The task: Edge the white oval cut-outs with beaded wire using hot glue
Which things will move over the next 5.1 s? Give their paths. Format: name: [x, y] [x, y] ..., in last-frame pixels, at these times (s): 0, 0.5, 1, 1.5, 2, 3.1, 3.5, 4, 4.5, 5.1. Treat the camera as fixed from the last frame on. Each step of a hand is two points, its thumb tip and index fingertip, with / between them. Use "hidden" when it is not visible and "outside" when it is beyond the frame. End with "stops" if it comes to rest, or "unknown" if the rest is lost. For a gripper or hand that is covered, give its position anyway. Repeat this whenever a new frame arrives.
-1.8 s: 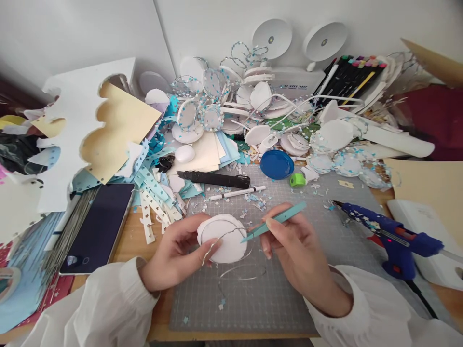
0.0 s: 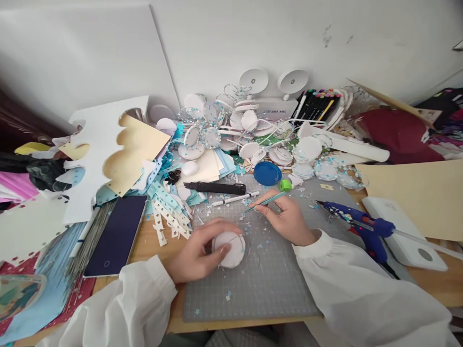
white oval cut-out with wire loops: [229, 250] [235, 262] stops
teal tweezers: [266, 201] [265, 201] [259, 208] [260, 205] [269, 204] [266, 216] [265, 217] [262, 215] [272, 210] [229, 276]
left hand: [232, 245]/[244, 234] [229, 253]/[256, 248] [201, 225]/[220, 220] [208, 221]/[219, 218] [215, 222]/[224, 218] [226, 230]/[232, 228] [226, 230]/[232, 229] [230, 232]/[233, 228] [223, 231]/[233, 230] [220, 236]/[213, 259]
right hand: [256, 204]/[255, 206] [255, 203]/[253, 206] [251, 211]/[250, 212] [252, 208]/[250, 209] [255, 206]/[255, 209] [258, 219]/[259, 218] [257, 219]/[259, 219] [257, 216]/[258, 216] [263, 211]/[265, 211] [228, 264]/[218, 266]

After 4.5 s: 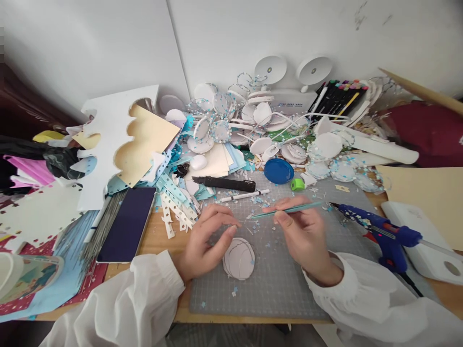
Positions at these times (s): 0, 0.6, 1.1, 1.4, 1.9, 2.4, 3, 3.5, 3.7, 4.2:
teal tweezers: [285, 211] [239, 276] [216, 266] [217, 265] [218, 267] [221, 272] stops
blue hot glue gun: [382, 232] [382, 232] [382, 232] [382, 232] [395, 220] [298, 217] [298, 223] stops
left hand: [232, 229]/[242, 228] [230, 234]/[222, 257] [230, 236]/[222, 253] [230, 236]/[219, 252] [234, 243]/[215, 254] [234, 253]/[215, 257] [231, 258]/[215, 259] stops
right hand: [275, 211]/[277, 212] [238, 264]/[228, 265] [356, 281]/[338, 281] [383, 259]/[412, 275] [356, 221]/[387, 238] [283, 222]/[294, 235] [281, 226]/[286, 224] [283, 225]/[287, 223] [282, 225]/[288, 223] [286, 225]/[290, 224]

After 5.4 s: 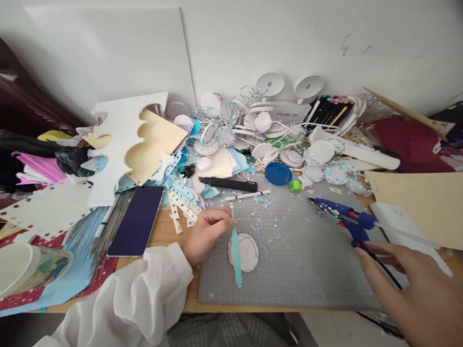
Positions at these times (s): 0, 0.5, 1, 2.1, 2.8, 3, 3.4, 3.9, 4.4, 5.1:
white oval cut-out with wire loops: [244, 253] [244, 253] [246, 254] [247, 239] [244, 239] [244, 239] [243, 239] [243, 241] [244, 244] [247, 247]
teal tweezers: [236, 248] [233, 247] [298, 199] [298, 211] [299, 216] [300, 218] [298, 222] [300, 225] [298, 215] [300, 221]
left hand: [237, 221]/[225, 237] [239, 217]/[223, 236] [249, 237]/[254, 231] [248, 232]/[244, 227] [247, 238]/[246, 224] [248, 240]/[249, 226] [250, 241]/[248, 228] [246, 240]/[247, 230] [250, 241]/[243, 231] [254, 238]/[252, 240]
right hand: [350, 252]/[357, 247] [241, 251]/[229, 248] [288, 198]/[294, 199] [294, 212]/[298, 210] [288, 220]/[295, 216] [286, 223]/[292, 216] [284, 227]/[293, 220] [284, 231]/[293, 223] [291, 218]/[296, 214] [289, 226]/[300, 220]

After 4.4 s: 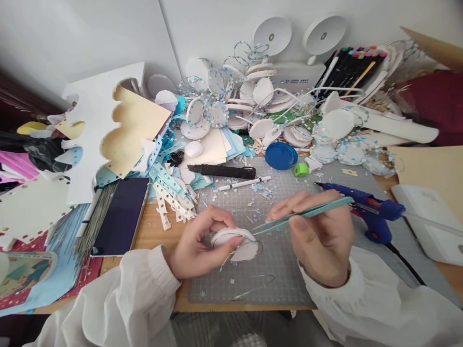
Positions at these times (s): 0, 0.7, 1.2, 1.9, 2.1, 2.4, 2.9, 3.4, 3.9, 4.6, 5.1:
white oval cut-out with wire loops: [236, 244] [239, 248] [239, 244] [231, 233] [236, 252] [238, 260] [233, 259] stops
teal tweezers: [302, 215] [305, 226] [303, 217] [315, 182] [298, 179] [282, 190] [288, 185] [290, 190] [283, 220] [282, 209] [290, 199]
left hand: [241, 242]/[232, 231] [246, 241]/[245, 240] [244, 238]/[245, 231] [231, 217]/[239, 209] [245, 234]/[256, 235] [245, 243]/[267, 241] [221, 204]/[222, 202] [221, 205]/[225, 202] [237, 225]/[240, 225] [234, 222]/[241, 226] [228, 210]/[228, 216]
right hand: [292, 218]/[299, 214] [289, 230]/[304, 227] [288, 220]/[298, 218] [301, 183]/[307, 180] [281, 182]/[289, 179] [265, 190]/[274, 193] [274, 182]/[280, 186] [275, 188]/[287, 192] [273, 221]/[289, 225] [276, 209]/[288, 209] [274, 199]/[285, 202]

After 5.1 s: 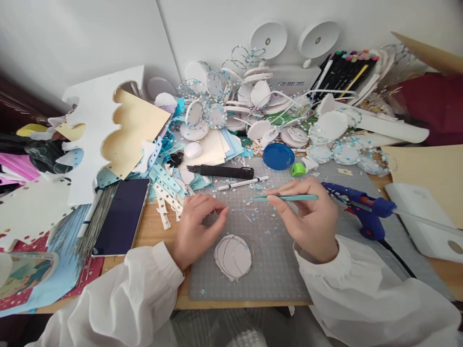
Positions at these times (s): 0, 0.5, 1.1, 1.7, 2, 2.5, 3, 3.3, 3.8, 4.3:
teal tweezers: [287, 198] [264, 210] [270, 201] [257, 209] [265, 203] [255, 207] [254, 207] [254, 209] [265, 199] [255, 205]
left hand: [227, 210]/[227, 215] [216, 203]/[223, 212] [217, 208]/[225, 213] [216, 208]/[225, 211] [216, 207]/[226, 208] [210, 203]/[219, 199] [209, 200]/[218, 197] [210, 202]/[219, 199] stops
right hand: [271, 198]/[282, 201] [253, 211]/[258, 213] [259, 201]/[268, 205] [250, 209]/[253, 212] [255, 204]/[264, 207] [248, 207]/[249, 207] [248, 208]/[251, 209] [247, 209]/[249, 212] [258, 199]/[268, 202] [248, 206]/[253, 207]

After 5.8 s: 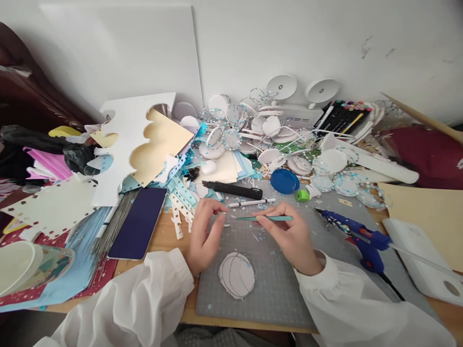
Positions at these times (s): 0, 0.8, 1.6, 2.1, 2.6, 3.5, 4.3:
teal tweezers: [265, 219] [276, 218] [275, 219] [272, 223] [275, 222] [278, 219] [243, 256]
left hand: [220, 214]/[228, 213] [230, 216]/[235, 207] [233, 215]/[235, 215] [241, 225]/[244, 224] [238, 222]/[244, 224] [236, 221]/[242, 226] [239, 227]/[229, 246]
right hand: [258, 217]/[268, 223] [276, 215]/[285, 220] [276, 216]/[283, 220] [273, 221]/[282, 227] [277, 220]/[286, 224] [279, 215]/[288, 222] [249, 261]/[241, 270]

